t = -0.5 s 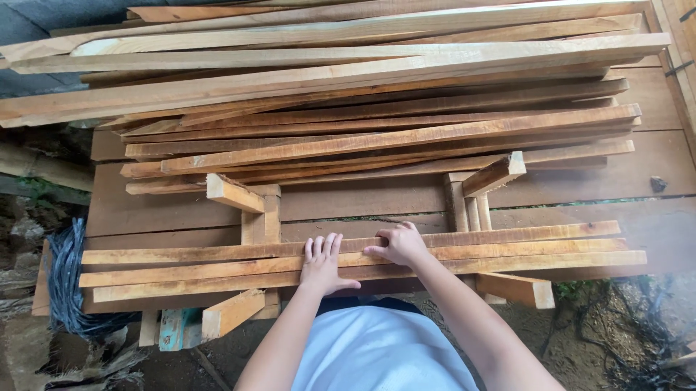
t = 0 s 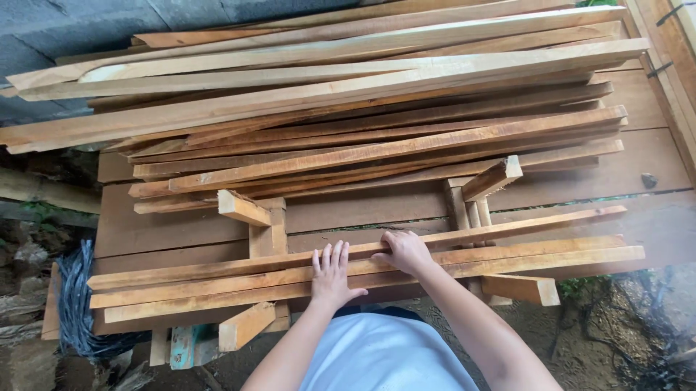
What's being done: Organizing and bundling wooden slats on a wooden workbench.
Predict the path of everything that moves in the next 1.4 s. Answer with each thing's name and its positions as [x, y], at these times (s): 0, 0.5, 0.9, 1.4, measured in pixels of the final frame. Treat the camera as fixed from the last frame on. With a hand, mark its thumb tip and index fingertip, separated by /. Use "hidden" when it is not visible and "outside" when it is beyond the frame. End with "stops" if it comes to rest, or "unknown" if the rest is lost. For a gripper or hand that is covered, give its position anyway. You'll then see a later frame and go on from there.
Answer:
left hand: [364, 294]/[346, 245] [365, 288]/[348, 247] [355, 292]/[339, 243] [347, 292]/[338, 244]
right hand: [377, 256]/[384, 242] [371, 252]/[379, 232] [364, 263]/[376, 242] [380, 287]/[375, 240]

